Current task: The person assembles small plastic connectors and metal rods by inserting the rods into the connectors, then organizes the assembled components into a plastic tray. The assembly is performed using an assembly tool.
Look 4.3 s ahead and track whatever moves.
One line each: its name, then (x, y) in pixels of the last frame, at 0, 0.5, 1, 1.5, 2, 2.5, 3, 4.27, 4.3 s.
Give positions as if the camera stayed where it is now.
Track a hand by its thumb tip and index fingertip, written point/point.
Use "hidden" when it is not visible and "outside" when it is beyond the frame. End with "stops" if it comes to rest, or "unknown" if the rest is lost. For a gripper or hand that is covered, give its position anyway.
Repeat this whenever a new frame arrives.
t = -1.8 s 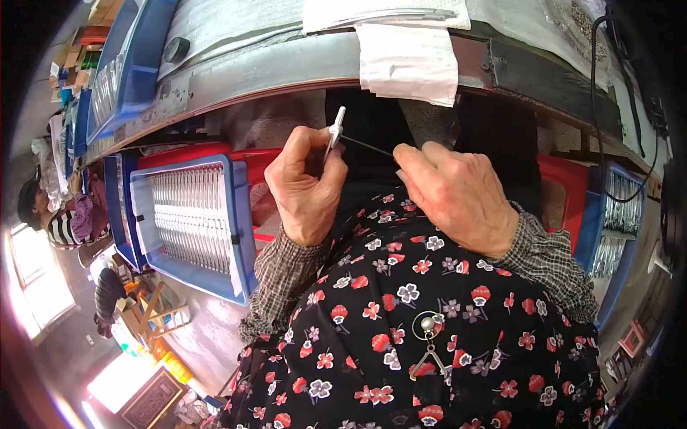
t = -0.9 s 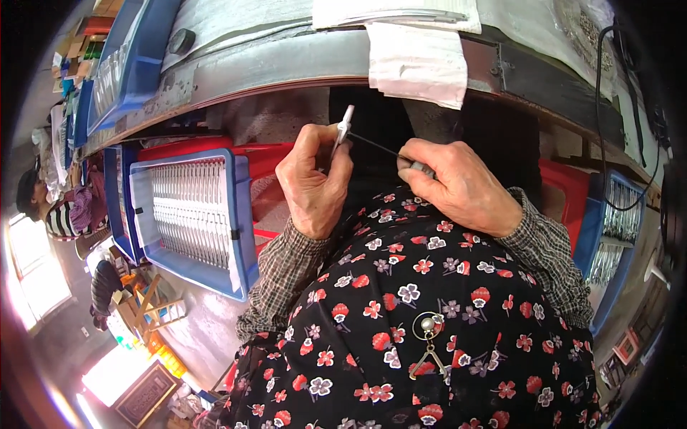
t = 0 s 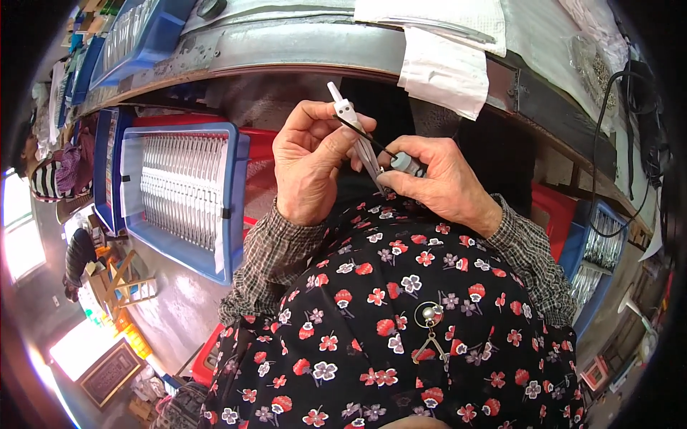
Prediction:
screwdriver with gray handle and black shaft: (395, 158) (410, 156) (495, 216) (506, 229) (493, 252) (491, 271) (493, 274) (498, 271) (498, 270)
metal rod assembly with white connector (drawing compass): (359, 137) (373, 139) (467, 201) (452, 216) (258, 101) (258, 76) (260, 68) stops
left hand: (350, 127)/(341, 110) (374, 145)/(362, 122) (442, 184)/(464, 165) (419, 209)/(437, 188) (256, 103)/(253, 100) (250, 87)/(244, 82) (248, 78)/(246, 73) (236, 81)/(239, 77) (236, 81)/(239, 78)
right hand: (384, 180)/(381, 170) (394, 175)/(396, 171) (480, 233)/(484, 233) (495, 235)/(490, 239) (483, 257)/(482, 263) (480, 278)/(481, 282) (482, 281)/(483, 284) (486, 277)/(487, 281) (486, 276)/(487, 280)

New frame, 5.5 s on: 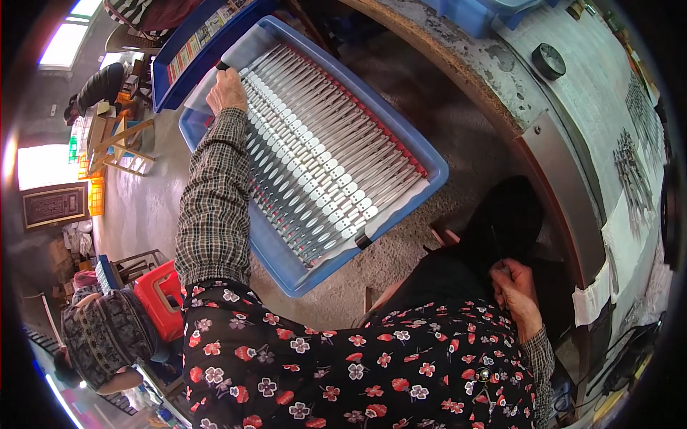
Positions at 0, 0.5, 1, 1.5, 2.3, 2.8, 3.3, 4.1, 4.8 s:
left hand: (231, 78)/(232, 79) (233, 73)/(234, 74) (234, 72)/(234, 74) (234, 72)/(234, 75) (236, 73)/(235, 71) (239, 79)/(241, 73) (237, 81)/(240, 75) (237, 81)/(240, 74) (242, 75)/(246, 64)

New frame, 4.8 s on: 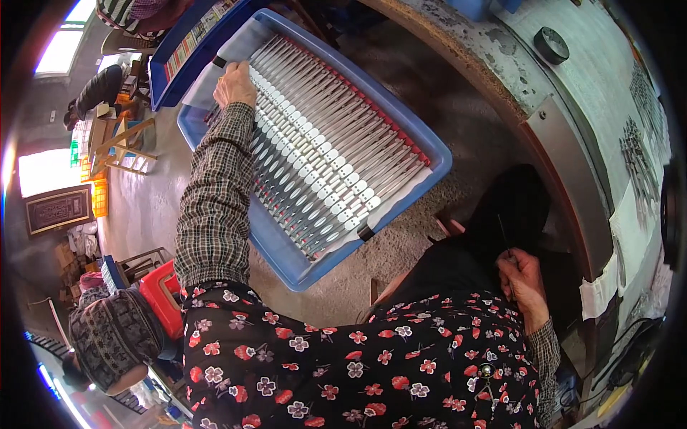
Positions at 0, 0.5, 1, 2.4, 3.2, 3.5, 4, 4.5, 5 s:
screwdriver with gray handle and black shaft: (510, 255) (508, 253) (508, 253) (508, 252) (499, 240) (498, 242) (500, 247) stops
left hand: (242, 74)/(246, 63) (249, 64)/(256, 52) (260, 58)/(261, 54) (243, 84)/(245, 66) (237, 81)/(241, 64) (235, 79)/(239, 63) (235, 76)/(238, 66) (246, 61)/(251, 50) (249, 58)/(253, 45)
right hand: (498, 262)/(499, 265) (498, 263)/(498, 266) (498, 262)/(498, 265) (496, 259)/(498, 264) (490, 247)/(490, 252) (488, 250)/(489, 255) (488, 255)/(489, 258) stops

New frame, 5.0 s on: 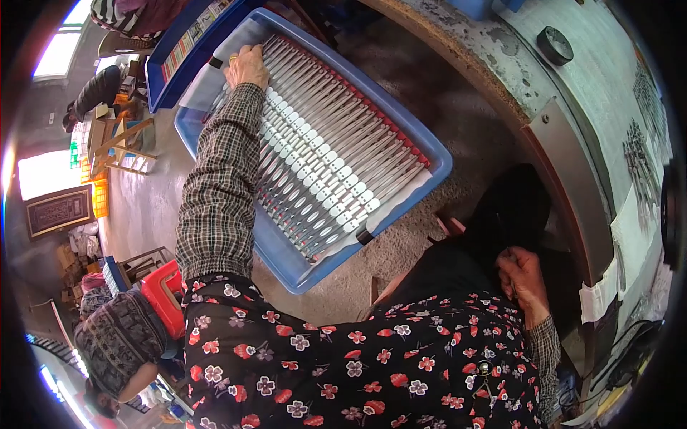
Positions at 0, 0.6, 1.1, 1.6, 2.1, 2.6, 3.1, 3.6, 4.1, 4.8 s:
screwdriver with gray handle and black shaft: (509, 253) (508, 253) (508, 253) (506, 249) (509, 253) (514, 261) (526, 276) (543, 301) (569, 338) (589, 335)
left hand: (257, 60)/(261, 46) (259, 60)/(264, 49) (262, 58)/(266, 48) (261, 64)/(266, 45) (304, 93)/(309, 81) (321, 130)/(329, 110) (409, 162)/(424, 146) (526, 214)/(528, 204) (594, 249)/(595, 237) (653, 195)/(660, 194)
right hand: (499, 261)/(499, 265) (499, 261)/(499, 266) (499, 261)/(500, 266) (496, 258)/(496, 262) (497, 261)/(498, 261) (504, 267)/(504, 261) (518, 287)/(520, 271) (534, 312)/(540, 295) (557, 347)/(573, 333) (577, 343)/(593, 330)

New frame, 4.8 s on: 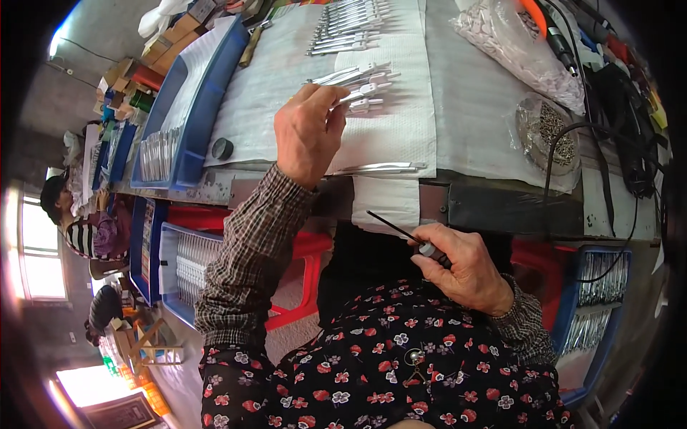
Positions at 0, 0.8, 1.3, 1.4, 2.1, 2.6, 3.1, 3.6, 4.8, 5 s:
screwdriver with gray handle and black shaft: (421, 245) (425, 242) (432, 230) (430, 233) (393, 253) (392, 259) (393, 258) (391, 260) (390, 265) (393, 267)
metal rod assembly with white connector (drawing compass): (352, 95) (361, 67) (320, 78) (324, 114) (329, 228) (331, 234) (330, 230) (336, 237) stops
left hand: (340, 108)/(343, 96) (357, 60)/(357, 55) (323, 79)/(321, 66) (325, 114)/(326, 104) (330, 230)/(333, 217) (334, 238)/(333, 226) (336, 235)/(331, 224) (336, 244)/(332, 239) stops
right hand: (415, 261)/(415, 238) (419, 260)/(417, 232) (430, 250)/(427, 220) (429, 249)/(423, 221) (409, 263)/(386, 239) (399, 270)/(384, 245) (403, 268)/(386, 245) (401, 275)/(391, 252) (390, 274)/(393, 267) (385, 274)/(387, 274)

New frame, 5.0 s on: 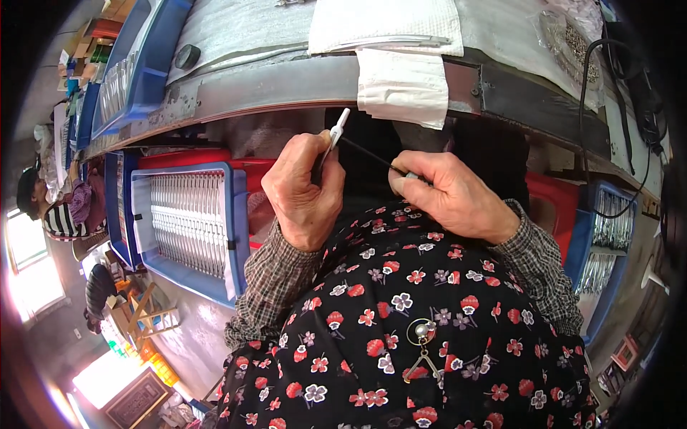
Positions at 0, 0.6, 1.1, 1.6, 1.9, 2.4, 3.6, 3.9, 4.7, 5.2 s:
screwdriver with gray handle and black shaft: (406, 175) (410, 165) (407, 166) (404, 162) (402, 160) (404, 175) (398, 178) (398, 174) stops
metal rod assembly with white connector (drawing compass): (330, 146) (335, 139) (332, 143) (332, 143) (334, 146) (332, 153) (325, 160) (332, 158) stops
left hand: (329, 157)/(327, 145) (337, 145)/(335, 131) (338, 148)/(336, 134) (337, 152)/(331, 136) (335, 155)/(332, 144) (333, 162)/(330, 151) (330, 167)/(328, 156) (335, 166)/(332, 156) (333, 163)/(331, 150) (337, 162)/(335, 147)
right hand: (397, 183)/(398, 186) (409, 185)/(403, 151) (408, 186)/(401, 152) (407, 180)/(398, 152) (416, 173)/(400, 145) (401, 186)/(397, 175) (395, 195)/(388, 178) (401, 188)/(402, 174) (403, 195)/(395, 172) (407, 189)/(393, 161)

